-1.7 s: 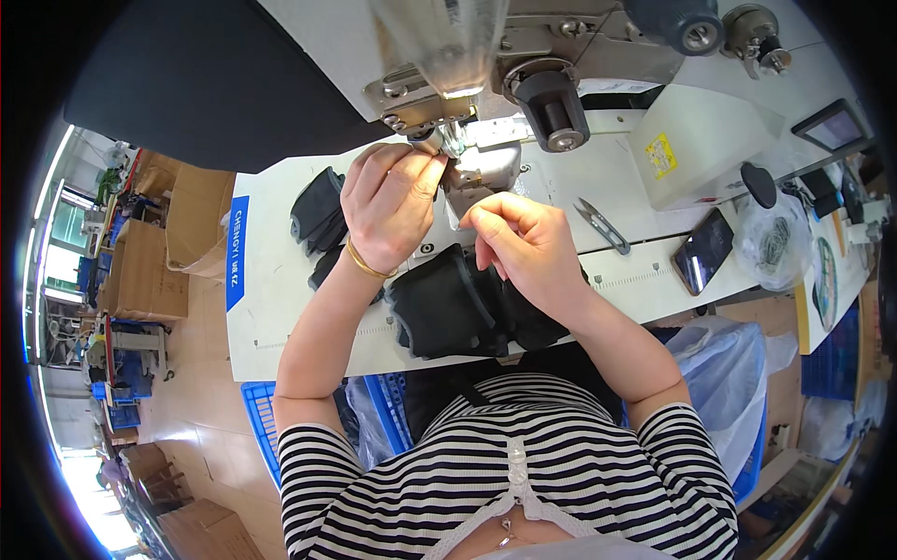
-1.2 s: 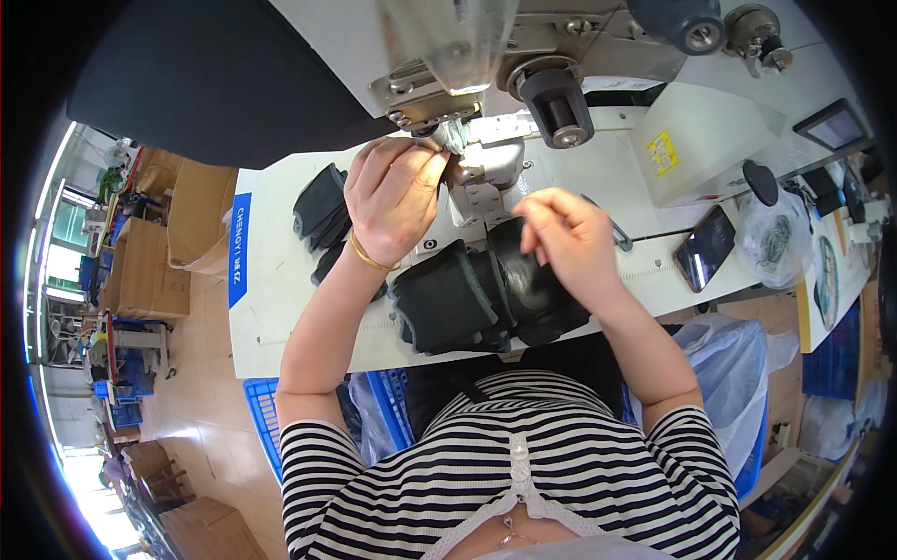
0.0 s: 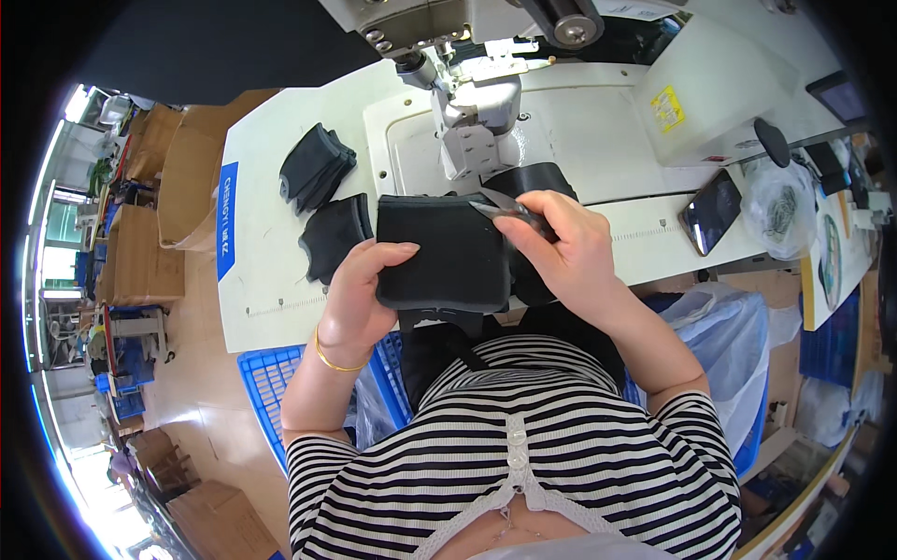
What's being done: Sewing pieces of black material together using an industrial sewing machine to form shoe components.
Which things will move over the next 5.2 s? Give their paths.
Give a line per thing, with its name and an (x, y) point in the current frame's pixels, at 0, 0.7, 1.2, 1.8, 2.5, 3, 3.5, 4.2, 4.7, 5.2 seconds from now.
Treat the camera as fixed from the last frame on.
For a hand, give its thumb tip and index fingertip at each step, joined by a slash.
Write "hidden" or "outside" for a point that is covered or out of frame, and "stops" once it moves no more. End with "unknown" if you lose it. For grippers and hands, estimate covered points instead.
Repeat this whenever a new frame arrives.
metal thread snips: (513, 210) (512, 212) (614, 176) stops
black stitched shoe component: (442, 253) (446, 250) (290, 219) (334, 243) stops
black fabric piece with gray trim: (434, 253) (434, 253) (434, 253) (434, 253) (434, 253) (447, 257) (449, 260) (472, 244) (483, 236) (435, 165)
glossy black leather piece: (535, 182) (535, 182) (535, 182) (535, 182) (535, 182) (539, 211) (536, 214) (521, 241) (509, 233) (465, 254)
left hand: (395, 247)/(413, 243) (406, 251)/(423, 240) (294, 253)/(286, 207) (439, 218)/(425, 191) (443, 229)/(433, 211) (445, 226)/(438, 213) (449, 228)/(439, 218) (476, 227)/(461, 218) (474, 212)/(464, 203) (427, 148)/(424, 140)
right hand: (501, 226)/(521, 211) (492, 230)/(517, 219) (600, 179)/(615, 179) (545, 188)/(559, 168) (561, 182)/(560, 159) (578, 166)/(584, 159) (583, 173)/(582, 161) (506, 229)/(502, 208) (503, 220)/(503, 205) (498, 210)/(495, 192)

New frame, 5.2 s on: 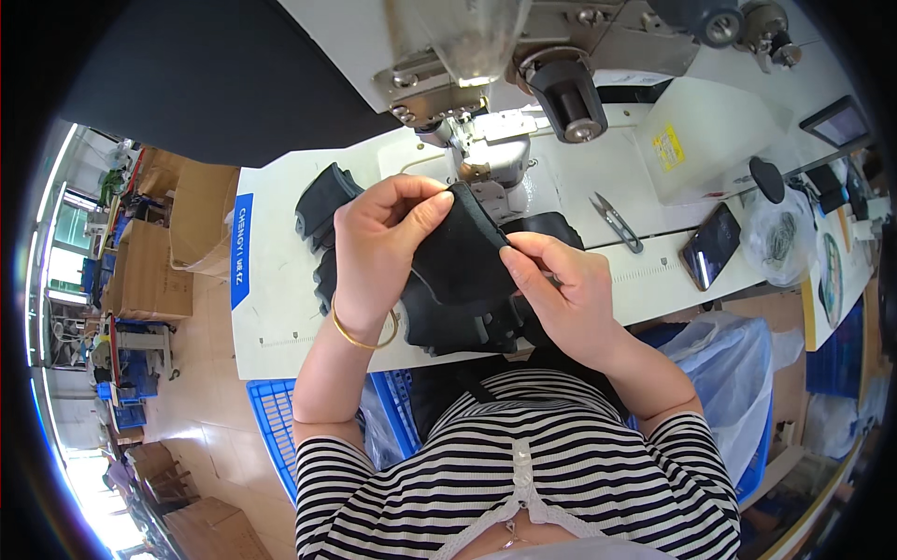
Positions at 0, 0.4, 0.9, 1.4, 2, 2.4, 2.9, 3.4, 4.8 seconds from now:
black fabric piece with gray trim: (457, 249) (450, 224) (452, 218) (448, 220) (444, 210) (438, 206) (431, 188) (463, 186) (452, 159)
glossy black leather piece: (476, 304) (462, 289) (452, 291) (446, 290) (445, 273) (426, 265) (419, 239) hidden hidden
left hand: (441, 202)/(437, 193) (444, 160)/(446, 153) (443, 157)/(445, 153) (442, 158)/(444, 151) (445, 168)/(446, 150) (442, 154)/(445, 142) (416, 135)/(416, 114) (460, 207)/(456, 177) (439, 218)/(454, 176)
right hand: (506, 261)/(503, 243) (506, 210)/(492, 215) (508, 208)/(491, 213) (504, 214)/(487, 220) (503, 231)/(488, 235) (495, 219)/(479, 226) (483, 192)/(465, 200) (495, 206)/(483, 199) (482, 180)/(470, 207)

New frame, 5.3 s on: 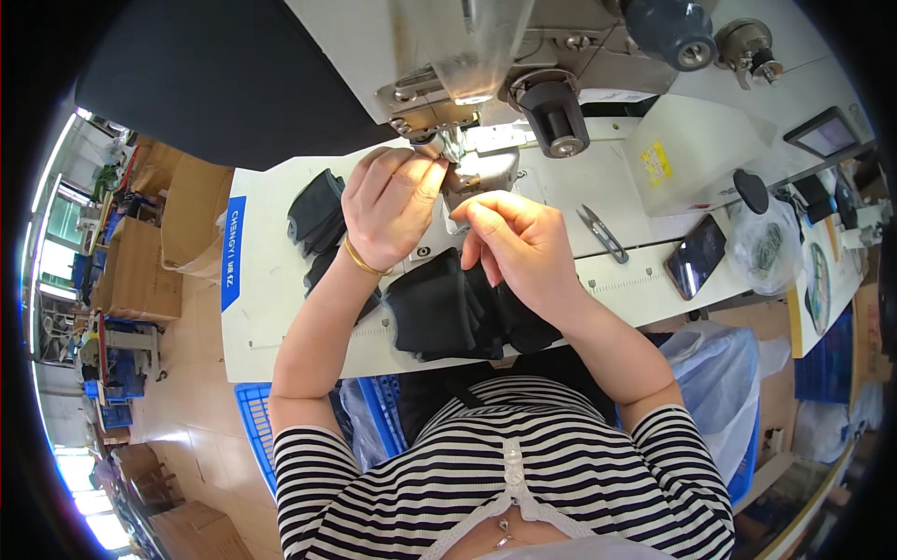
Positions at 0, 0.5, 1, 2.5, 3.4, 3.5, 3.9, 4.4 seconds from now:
black fabric piece with gray trim: (447, 176) (447, 176) (444, 176) (335, 291) stops
black fabric piece with gray trim: (432, 305) (432, 305) (432, 305) (432, 305) (434, 308) (436, 307) (460, 314) (471, 302)
glossy black leather piece: (519, 309) (519, 309) (519, 309) (519, 309) (508, 279) (508, 277) (498, 319) (502, 294)
left hand: (427, 188)/(437, 158) (431, 174)/(442, 158) (438, 174)/(437, 159) (456, 282)/(449, 268) (453, 285)/(441, 273) (443, 280)/(434, 273) (468, 273)/(455, 264) (479, 264)/(466, 251)

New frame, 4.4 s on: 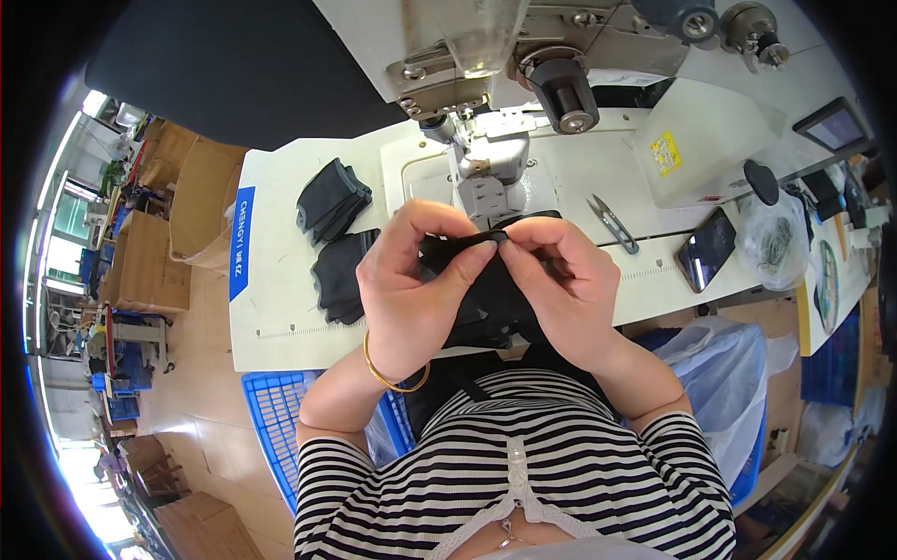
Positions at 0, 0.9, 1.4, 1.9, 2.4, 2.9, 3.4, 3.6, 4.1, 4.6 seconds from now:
black fabric piece with gray trim: (481, 283) (451, 224) (455, 208) (450, 211) (447, 207) (446, 195) (442, 179) (446, 174) (466, 174) (474, 179)
glossy black leather piece: (513, 273) (471, 281) (467, 266) (456, 268) (450, 263) (443, 248) (438, 227) (434, 220) hidden hidden
left hand: (489, 249)/(476, 235) (446, 166)/(447, 160) (450, 151)/(447, 146) (449, 151)/(446, 145) (447, 151)/(448, 134) (441, 144)/(442, 131) (431, 126)/(433, 99) (423, 132)/(414, 111) (470, 207)/(455, 163) (460, 192)/(451, 161)
right hand: (505, 255)/(506, 237) (499, 219)/(489, 217) (504, 203)/(490, 203) (503, 206)/(489, 205) (502, 214)/(487, 215) (491, 216)/(477, 217) (485, 187)/(471, 190) (479, 184)/(465, 185) (486, 212)/(480, 196) (486, 194)/(480, 192)

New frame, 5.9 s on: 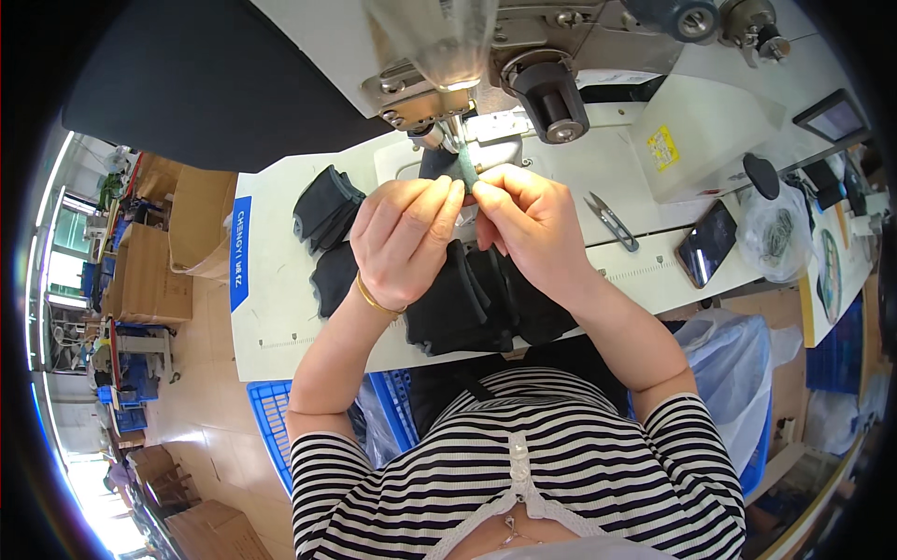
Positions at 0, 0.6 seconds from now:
left hand: (440, 212)/(455, 189) (434, 177)/(441, 157)

